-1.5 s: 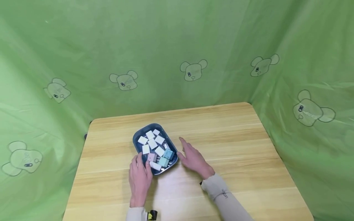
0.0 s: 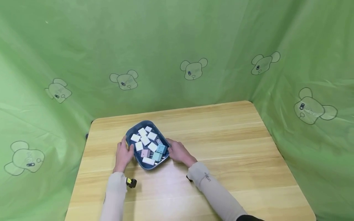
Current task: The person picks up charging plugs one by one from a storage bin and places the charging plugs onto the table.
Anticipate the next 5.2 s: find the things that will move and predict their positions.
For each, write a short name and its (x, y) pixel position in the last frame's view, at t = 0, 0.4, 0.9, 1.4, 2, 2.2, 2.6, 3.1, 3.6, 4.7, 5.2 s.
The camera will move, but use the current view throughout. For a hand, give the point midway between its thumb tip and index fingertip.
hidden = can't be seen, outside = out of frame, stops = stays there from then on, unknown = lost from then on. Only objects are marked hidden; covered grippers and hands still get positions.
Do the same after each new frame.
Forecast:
blue charging plug: (161, 149) (161, 149) (161, 149) (161, 149) (161, 149) (161, 149) (161, 149) hidden hidden hidden (153, 125)
right hand: (175, 142) (171, 140) (170, 140) (170, 140) (170, 139) (169, 137) (163, 140) (164, 147) (164, 148) (162, 144) (163, 128)

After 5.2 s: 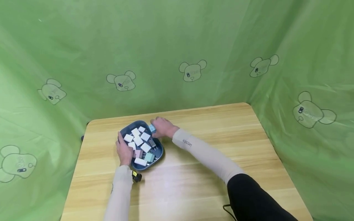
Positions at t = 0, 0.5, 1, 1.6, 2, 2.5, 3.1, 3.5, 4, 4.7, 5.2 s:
blue charging plug: (152, 128) (166, 117) (174, 118) (176, 120) stops
right hand: (161, 130) (175, 121) (182, 121) (186, 124) (185, 122) (184, 115) (173, 108) (159, 120) (153, 138) (155, 152) (156, 156)

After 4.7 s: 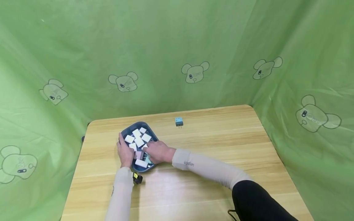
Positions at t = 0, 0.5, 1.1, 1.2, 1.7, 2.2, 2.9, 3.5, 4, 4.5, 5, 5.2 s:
mint green charging plug: (148, 159) (148, 159) (148, 159) (148, 160) (148, 160) (148, 159) (148, 155) (148, 144) (154, 132) (166, 121) (178, 114) (183, 114)
right hand: (156, 154) (157, 158) (157, 159) (157, 160) (158, 159) (157, 158) (156, 155) (156, 144) (162, 133) (174, 122) (186, 115) (190, 114)

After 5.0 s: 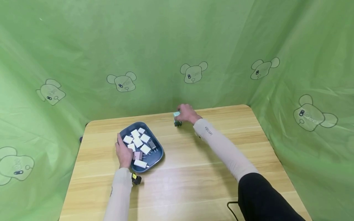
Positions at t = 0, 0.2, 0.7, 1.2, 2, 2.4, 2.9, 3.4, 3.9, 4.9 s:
mint green charging plug: (177, 114) (181, 114) (187, 114) (191, 116) (191, 118) stops
right hand: (185, 115) (189, 114) (195, 115) (200, 119) (200, 119) (200, 118) (196, 105) (174, 109) (158, 123) (152, 142)

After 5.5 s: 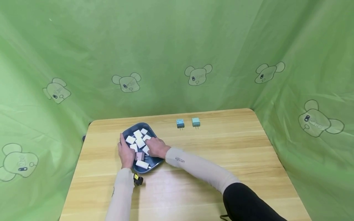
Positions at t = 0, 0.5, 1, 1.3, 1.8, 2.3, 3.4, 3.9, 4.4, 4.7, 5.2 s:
white charging plug: (146, 150) (146, 150) (144, 151) hidden hidden hidden (158, 126) (177, 114) (190, 112) (195, 112) (203, 113)
right hand: (158, 148) (157, 150) (156, 150) (155, 150) (156, 152) (156, 152) (167, 128) (185, 116) (198, 113) (203, 113) (211, 115)

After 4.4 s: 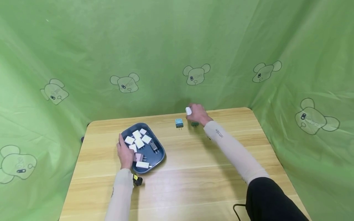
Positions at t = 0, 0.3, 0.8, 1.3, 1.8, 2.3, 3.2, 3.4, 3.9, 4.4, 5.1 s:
white charging plug: (189, 111) (193, 111) (202, 112) (206, 115) (207, 119) (207, 120) stops
right hand: (197, 113) (202, 113) (210, 114) (214, 118) (216, 121) (216, 122) (217, 122) (217, 120) (217, 112) (199, 106) (163, 127)

